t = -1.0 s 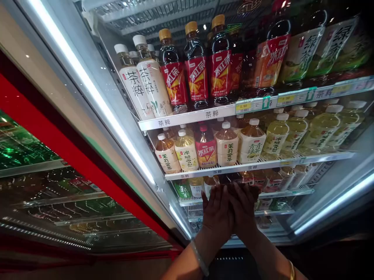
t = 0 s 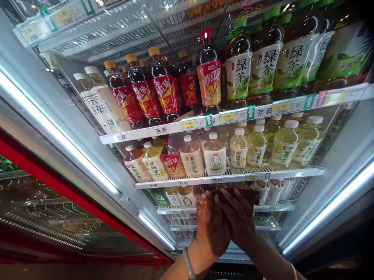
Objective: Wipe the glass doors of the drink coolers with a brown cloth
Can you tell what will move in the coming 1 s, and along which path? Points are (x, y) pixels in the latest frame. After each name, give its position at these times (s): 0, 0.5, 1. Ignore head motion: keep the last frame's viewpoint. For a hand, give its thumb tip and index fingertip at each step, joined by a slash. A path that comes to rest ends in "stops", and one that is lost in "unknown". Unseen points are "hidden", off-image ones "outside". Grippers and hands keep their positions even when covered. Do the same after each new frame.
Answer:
brown cloth: (234, 198) (265, 190) (288, 187)
left hand: (220, 212)/(217, 196) (251, 203)/(250, 188) (281, 204)/(276, 184)
right hand: (227, 209)/(220, 200) (260, 205)/(256, 193) (278, 201)/(274, 191)

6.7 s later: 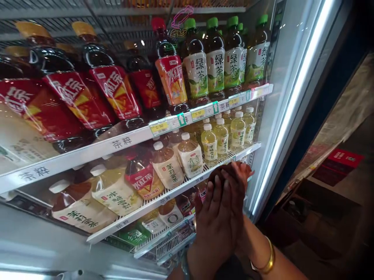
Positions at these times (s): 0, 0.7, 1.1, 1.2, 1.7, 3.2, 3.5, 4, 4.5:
brown cloth: (228, 174) (220, 192) (228, 184) (227, 184) (224, 185) (214, 191) (210, 203) (198, 207) (179, 223)
left hand: (232, 215)/(227, 190) (223, 222)/(220, 200) (223, 214)/(219, 196) (223, 215)/(219, 198) (227, 215)/(222, 196) (213, 223)/(205, 202) (214, 232)/(204, 212) (200, 252)/(194, 224) (184, 264)/(177, 236)
right hand: (226, 190)/(226, 175) (220, 200)/(214, 187) (215, 198)/(210, 185) (216, 200)/(211, 187) (221, 194)/(216, 184) (209, 206)/(206, 200) (208, 215)/(201, 208) (199, 219)/(194, 215) (180, 239)/(177, 230)

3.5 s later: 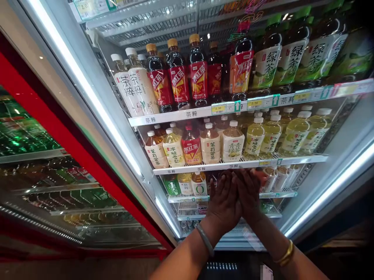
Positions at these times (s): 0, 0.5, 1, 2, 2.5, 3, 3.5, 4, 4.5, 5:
brown cloth: (241, 179) (230, 176) (211, 182) (218, 188) (217, 188) (217, 188) (224, 194) (218, 197) (206, 197) (199, 199)
left hand: (237, 201)/(234, 181) (222, 206)/(223, 184) (207, 208)/(208, 187) (215, 206)/(219, 196) unknown
right hand: (235, 188)/(232, 177) (226, 188)/(225, 179) (208, 193)/(209, 183) unknown

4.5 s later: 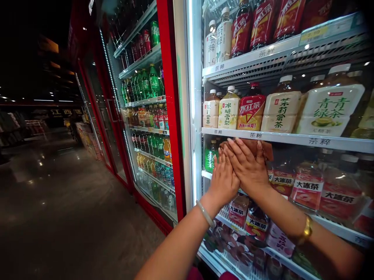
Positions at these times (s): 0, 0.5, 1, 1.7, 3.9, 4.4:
brown cloth: (251, 149) (241, 152) (247, 158) (233, 174) (293, 212) (291, 213)
left hand: (237, 172)/(231, 150) (226, 170)/(221, 150) (240, 172)/(229, 151) (236, 182)/(236, 165) (282, 210)/(291, 197) (307, 231)/(314, 223)
right hand: (233, 162)/(225, 146) (223, 163)/(216, 147) (238, 174)/(234, 157) (268, 200)/(260, 189) (341, 232)/(336, 215) (348, 236)/(336, 221)

